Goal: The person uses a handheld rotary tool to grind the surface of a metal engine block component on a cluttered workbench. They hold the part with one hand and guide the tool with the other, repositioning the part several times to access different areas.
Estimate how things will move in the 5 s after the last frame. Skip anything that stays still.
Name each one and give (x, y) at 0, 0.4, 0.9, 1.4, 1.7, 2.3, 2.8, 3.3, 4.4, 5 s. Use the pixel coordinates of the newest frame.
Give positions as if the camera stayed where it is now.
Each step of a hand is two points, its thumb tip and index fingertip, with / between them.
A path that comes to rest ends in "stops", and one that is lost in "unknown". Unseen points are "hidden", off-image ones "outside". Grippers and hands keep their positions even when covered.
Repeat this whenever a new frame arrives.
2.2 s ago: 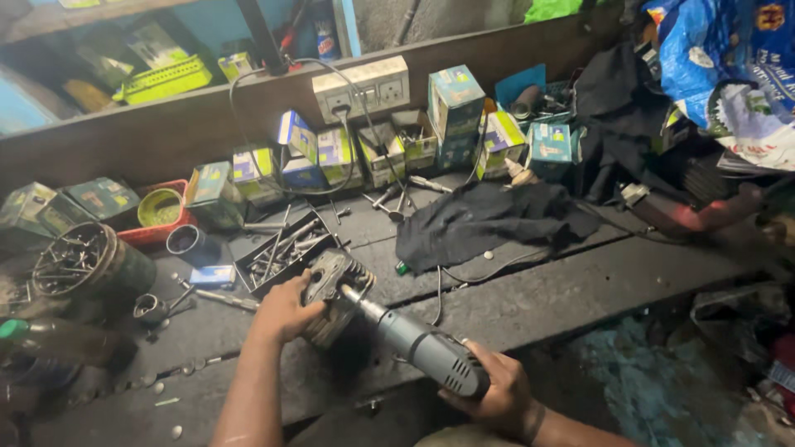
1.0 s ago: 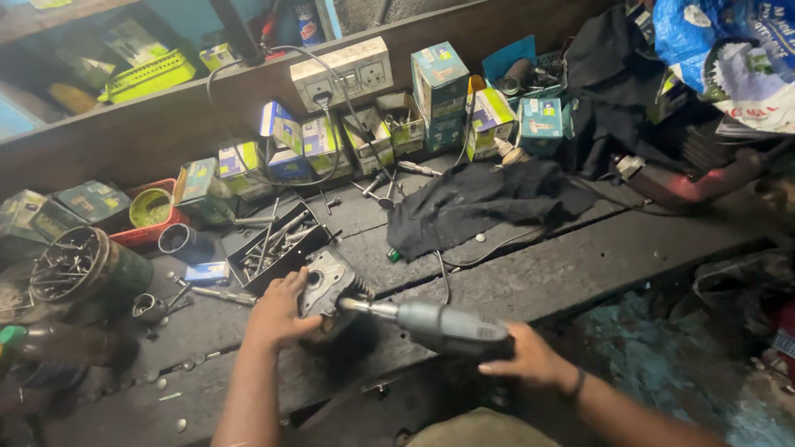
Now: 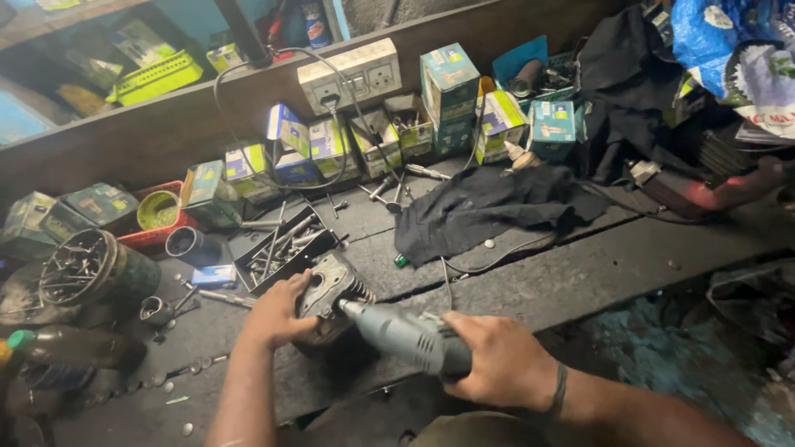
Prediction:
gray corded rotary tool: (405, 338) (404, 333) (448, 332) (421, 333) (410, 321) (444, 336) (410, 333) (395, 310) (415, 298) (406, 292)
left hand: (320, 319)/(312, 261) (321, 314)/(313, 259) (311, 313)/(309, 261) (313, 316)/(310, 261) (316, 318)/(312, 262) (309, 309)/(309, 258) (311, 310)/(310, 259) (313, 303)/(311, 258) (316, 301)/(312, 256) (317, 294)/(312, 255)
right hand: (445, 384)/(443, 315) (452, 369)/(440, 303) (486, 372)/(480, 313) (459, 372)/(452, 314) (459, 344)/(440, 289) (471, 385)/(477, 325) (448, 373)/(447, 313) (441, 338)/(429, 282) (458, 327)/(457, 275) (468, 310)/(429, 253)

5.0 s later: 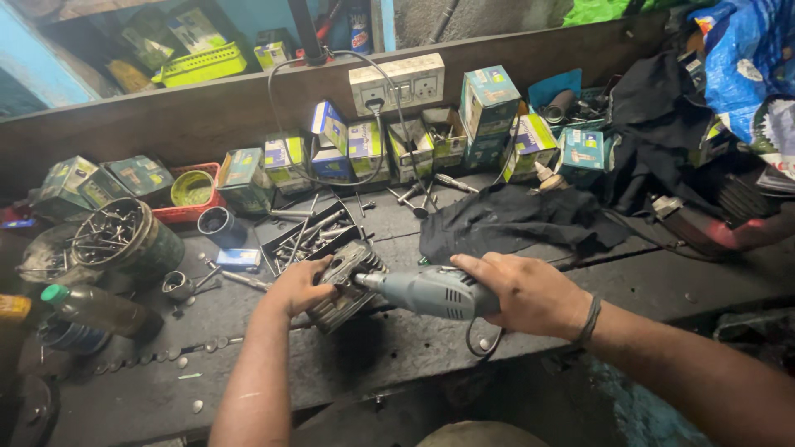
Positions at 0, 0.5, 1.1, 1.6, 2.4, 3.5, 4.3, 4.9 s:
gray corded rotary tool: (431, 293) (436, 294) (438, 285) (437, 308) (433, 297) (430, 280) (438, 277) (439, 285)
right hand: (489, 317)/(458, 257) (486, 322)/(461, 265) (465, 322)/(465, 267) (463, 344)/(473, 286) (463, 337)/(468, 279) (477, 299)/(459, 251) (462, 311)/(467, 271) (466, 324)/(477, 265)

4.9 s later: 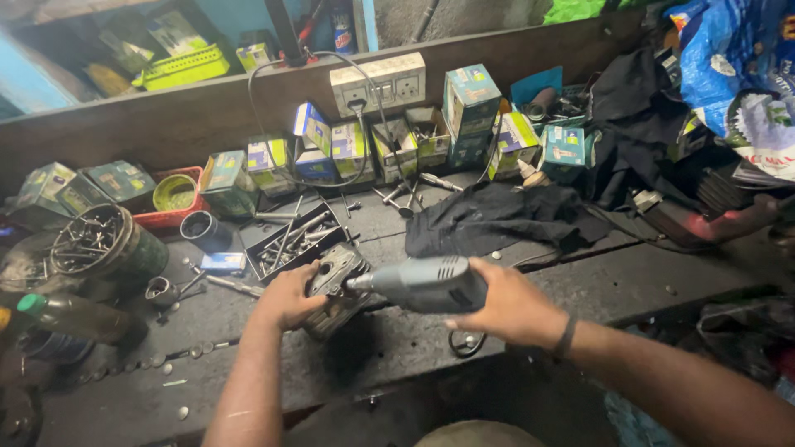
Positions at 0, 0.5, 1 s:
gray corded rotary tool: (424, 284) (420, 306) (407, 320)
right hand: (451, 322)/(461, 263) (455, 352)/(442, 281) (446, 356)/(426, 297)

